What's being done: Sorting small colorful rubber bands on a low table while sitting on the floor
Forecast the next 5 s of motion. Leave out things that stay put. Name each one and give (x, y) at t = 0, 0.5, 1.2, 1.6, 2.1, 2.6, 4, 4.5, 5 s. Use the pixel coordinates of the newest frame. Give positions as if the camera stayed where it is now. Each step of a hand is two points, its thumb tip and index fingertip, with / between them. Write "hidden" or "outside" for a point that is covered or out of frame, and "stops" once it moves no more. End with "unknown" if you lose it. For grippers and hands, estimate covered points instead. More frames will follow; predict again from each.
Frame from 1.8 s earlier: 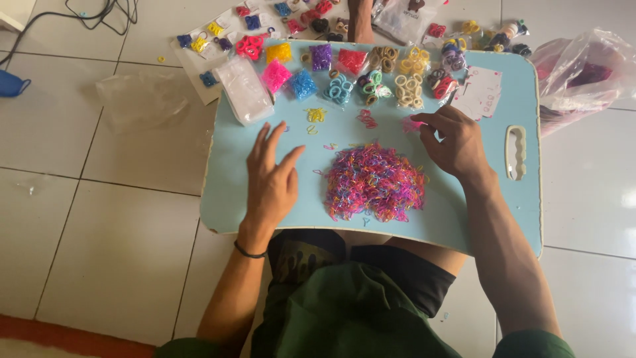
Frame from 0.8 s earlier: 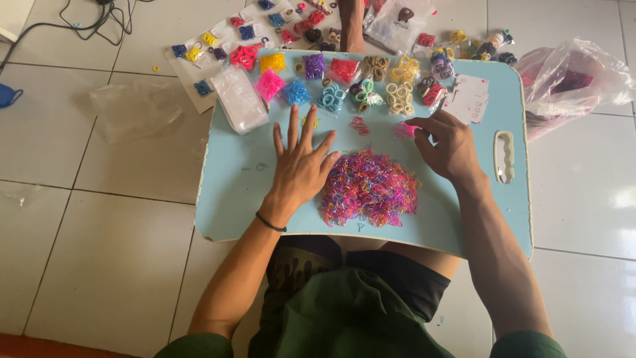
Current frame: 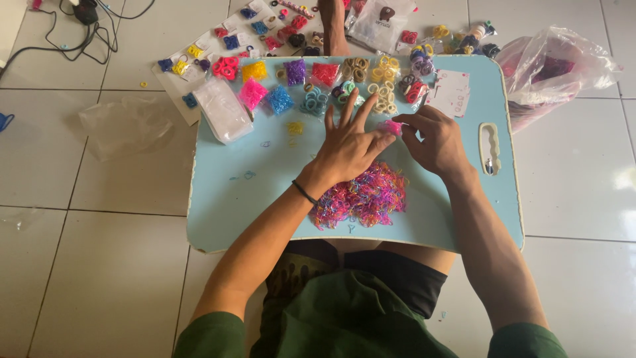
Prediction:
left hand: (393, 139)/(385, 139) (364, 140)/(357, 142) (347, 146)/(340, 148) (305, 168)/(307, 163) (256, 182)/(262, 171) (271, 168)/(268, 156) (276, 189)/(293, 173) stops

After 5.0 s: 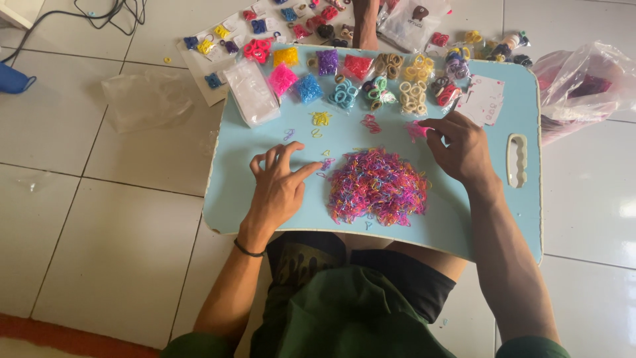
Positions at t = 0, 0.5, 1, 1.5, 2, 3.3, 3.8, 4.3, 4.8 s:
left hand: (295, 179)/(318, 166) (280, 164)/(293, 144) (306, 164)/(308, 157) (321, 171)/(320, 167) (327, 164)/(325, 163) (320, 165)/(324, 158) (324, 162)/(328, 162) (332, 161)/(330, 161) (331, 153)/(329, 154)

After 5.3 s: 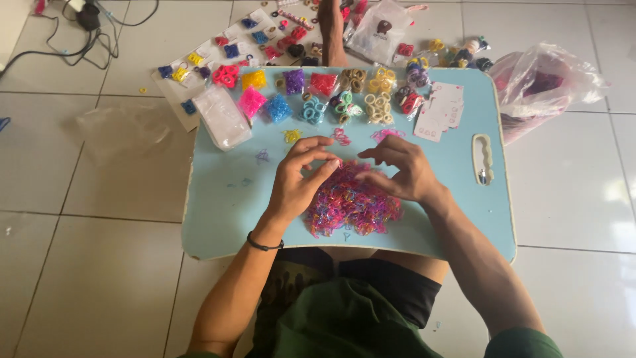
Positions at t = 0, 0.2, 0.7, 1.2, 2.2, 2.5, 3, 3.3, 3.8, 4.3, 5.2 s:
small tangle of pink and purple rubber bands: (339, 161) (363, 158) (360, 152) (340, 141) (344, 134) (340, 137) (336, 135) (338, 136) (382, 130) hidden hidden
left hand: (339, 163)/(339, 162) (359, 160)/(359, 159) (356, 155)/(357, 153) (339, 145)/(337, 143) (341, 137)/(339, 136) (337, 139)/(335, 139) (334, 140)/(332, 140) (334, 140)/(332, 140) (377, 133)/(376, 132) (347, 136)/(357, 125) (307, 181)/(309, 176)
right hand: (358, 171)/(361, 155) (358, 176)/(364, 160) (375, 150)/(373, 150) (383, 137)/(386, 133) (373, 136)/(372, 123) (385, 142)/(379, 140) (390, 150)/(376, 150) (394, 145)/(367, 133) (434, 124)/(425, 99) (435, 124)/(426, 101) (413, 124)/(403, 115)

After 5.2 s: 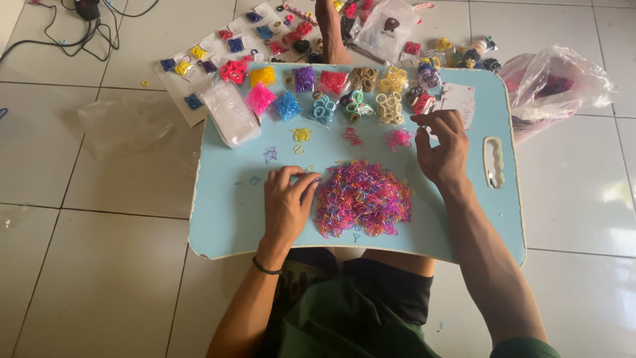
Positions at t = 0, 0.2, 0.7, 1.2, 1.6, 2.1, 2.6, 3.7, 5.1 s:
left hand: (315, 184)/(316, 179) (314, 185)/(315, 182) (308, 183)/(310, 177) (306, 192)/(304, 188) (301, 189)/(300, 190) (341, 148)/(338, 149) (320, 155)/(327, 141) (312, 193)/(310, 192) (309, 191)/(308, 186)

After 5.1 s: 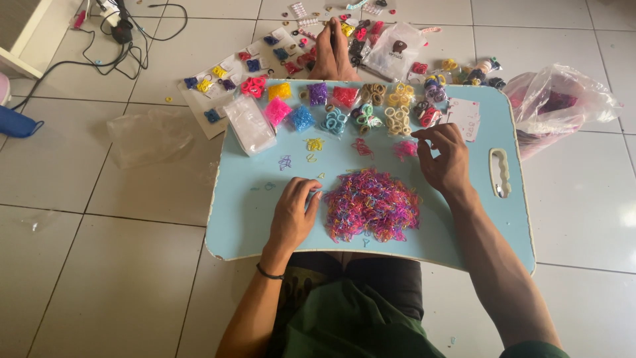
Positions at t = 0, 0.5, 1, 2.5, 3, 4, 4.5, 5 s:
blue rubber band: (325, 190) (325, 190) (325, 190) (325, 190) (323, 193) (272, 189) stops
left hand: (320, 193)/(319, 188) (315, 192)/(317, 187) (320, 198)/(318, 195) (327, 158)/(335, 148) (319, 194)/(319, 189) (276, 188)/(276, 185) (255, 192)/(257, 188) (249, 202)/(255, 182)

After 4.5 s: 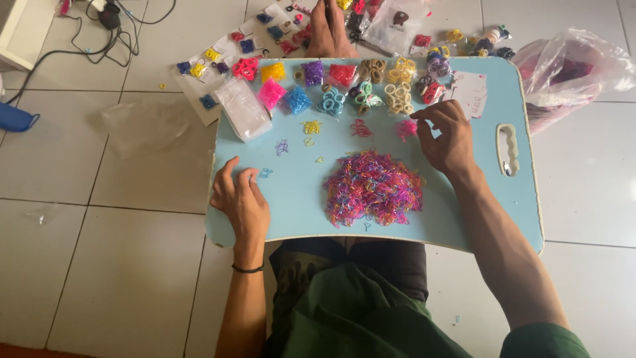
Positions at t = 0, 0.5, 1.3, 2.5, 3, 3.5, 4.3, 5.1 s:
left hand: (252, 179)/(253, 176) (246, 190)/(251, 169) (266, 186)/(268, 169) (297, 167)/(310, 150) (287, 170)/(297, 158) (311, 194)/(322, 179) (314, 185)/(318, 172) (318, 181)/(317, 170)
right hand: (422, 120)/(413, 117) (422, 120)/(413, 118) (422, 121)/(412, 119) (423, 121)/(414, 119) (427, 119)/(417, 115) (432, 142)/(425, 129) (436, 189)/(432, 187) (430, 189)/(426, 188)

